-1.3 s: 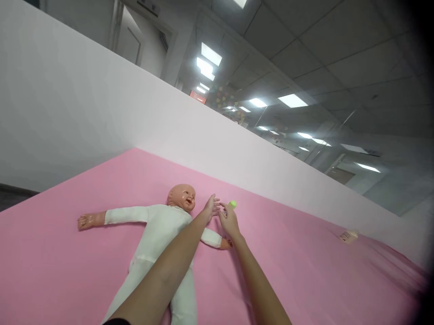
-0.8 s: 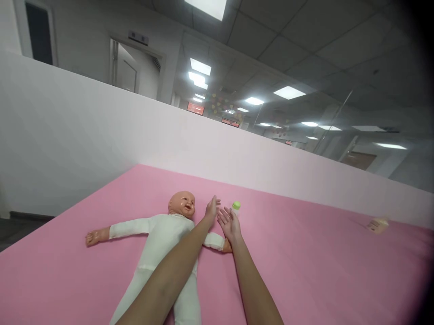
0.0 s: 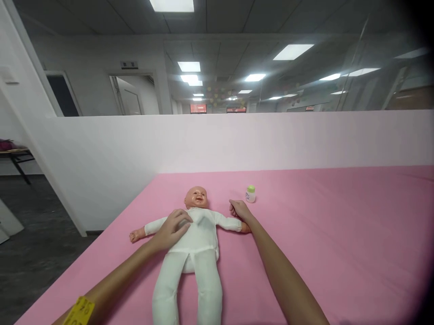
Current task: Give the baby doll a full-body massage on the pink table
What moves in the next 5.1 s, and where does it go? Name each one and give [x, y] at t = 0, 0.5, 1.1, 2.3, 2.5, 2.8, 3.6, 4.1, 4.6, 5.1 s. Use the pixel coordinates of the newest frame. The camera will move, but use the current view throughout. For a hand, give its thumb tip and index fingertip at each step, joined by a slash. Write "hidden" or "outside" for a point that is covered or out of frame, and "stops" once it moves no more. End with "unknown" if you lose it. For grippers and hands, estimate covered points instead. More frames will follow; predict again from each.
left hand: [190, 224]/[194, 224] [183, 228]/[191, 223] [193, 247]/[195, 216] [190, 236]/[191, 232] [189, 238]/[191, 231] [193, 246]/[195, 221] [190, 243]/[195, 221] [187, 235]/[193, 230] [189, 233]/[195, 227] [189, 246]/[193, 222]
right hand: [229, 201]/[231, 210] [227, 205]/[229, 214] [192, 244]/[192, 215] [194, 234]/[196, 232] [195, 236]/[195, 232] [193, 242]/[193, 222] [191, 244]/[193, 222] [197, 233]/[195, 227] [197, 232]/[196, 226] [194, 245]/[194, 221]

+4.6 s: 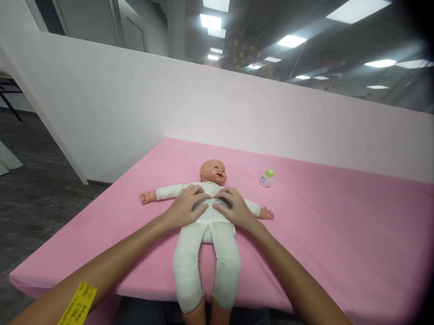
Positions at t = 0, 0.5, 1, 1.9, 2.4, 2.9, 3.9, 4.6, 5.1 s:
left hand: [207, 204]/[213, 199] [208, 217]/[213, 195] [203, 200]/[211, 194] [208, 216]/[213, 194] [208, 209]/[209, 199] [211, 209]/[214, 198] [209, 213]/[216, 195] [210, 209]/[216, 196] [209, 215]/[215, 194]
right hand: [214, 205]/[213, 198] [211, 217]/[212, 193] [215, 203]/[213, 195] [210, 217]/[212, 191] [212, 207]/[213, 203] [210, 206]/[212, 196] [211, 211]/[211, 196] [211, 211]/[211, 195] [210, 219]/[212, 191]

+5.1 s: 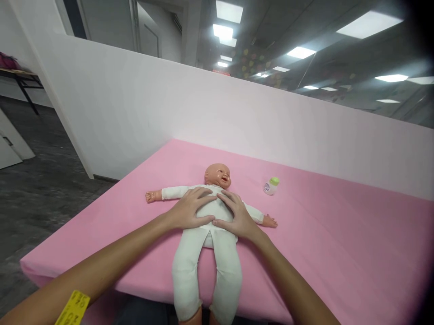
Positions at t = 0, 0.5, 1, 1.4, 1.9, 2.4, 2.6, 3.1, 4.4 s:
right hand: [213, 222]/[217, 195] [214, 216]/[218, 195] [220, 209]/[219, 201] [215, 216]/[217, 195] [213, 221]/[219, 193] [218, 212]/[220, 200] [216, 217]/[220, 194] stops

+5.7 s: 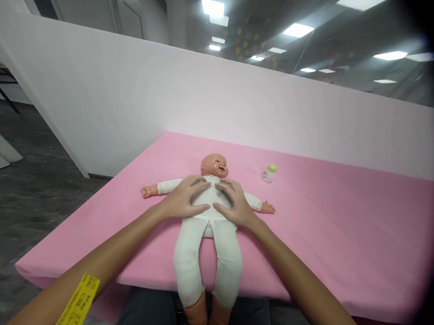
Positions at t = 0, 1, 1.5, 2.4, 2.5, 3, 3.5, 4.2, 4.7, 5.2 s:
left hand: [209, 206]/[213, 186] [210, 204]/[217, 189] [209, 201]/[213, 191] [161, 194]/[157, 189] [162, 191]/[159, 186] [173, 173]/[173, 169] [184, 172]/[181, 168] [216, 189]/[218, 185] [180, 167]/[178, 168] [173, 165]/[171, 169]
right hand: [214, 204]/[215, 186] [211, 211]/[211, 187] [214, 204]/[214, 191] [261, 214]/[265, 209] [263, 209]/[268, 206] [262, 188]/[259, 187] [248, 193]/[246, 181] [211, 205]/[208, 195] [264, 176]/[257, 172] [258, 177]/[253, 170]

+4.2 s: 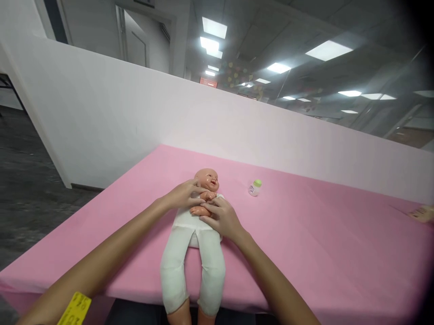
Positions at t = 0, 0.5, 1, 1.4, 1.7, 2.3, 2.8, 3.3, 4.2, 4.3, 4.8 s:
left hand: [207, 201]/[209, 198] [175, 179]/[172, 180] [168, 178]/[166, 181] [201, 198]/[204, 192] [199, 196]/[202, 190] [174, 176]/[171, 177] [196, 196]/[200, 186] [180, 181]/[175, 176] [198, 199]/[205, 192] [197, 198]/[202, 190] [174, 180]/[166, 180]
right hand: [202, 216]/[200, 207] [249, 190]/[244, 186] [245, 191]/[241, 185] [206, 217]/[202, 207] [208, 216]/[206, 206] [243, 192]/[240, 188] [208, 217]/[207, 208] [234, 194]/[237, 187] [204, 219]/[204, 210] [206, 218]/[205, 207] [248, 190]/[247, 187]

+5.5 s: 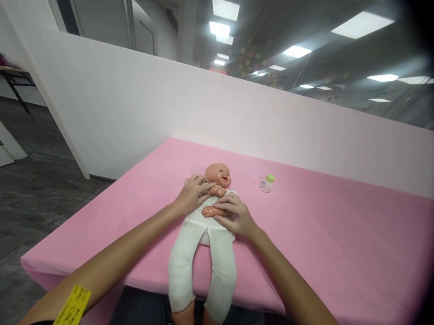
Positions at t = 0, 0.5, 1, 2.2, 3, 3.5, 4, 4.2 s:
baby doll in white outfit: [210, 215] [210, 214] [210, 214] [213, 200] stops
left hand: [212, 193]/[218, 187] [194, 176]/[191, 170] [180, 169]/[176, 173] [178, 167]/[176, 169] [177, 170]/[171, 167] [173, 173]/[169, 167] [184, 219]/[173, 211] [192, 232]/[178, 223]
right hand: [216, 216]/[212, 207] [242, 191]/[245, 181] [254, 188]/[253, 191] [258, 187]/[264, 188] [260, 187]/[267, 186] [259, 191]/[263, 188] [261, 189]/[267, 186] [260, 189]/[267, 186]

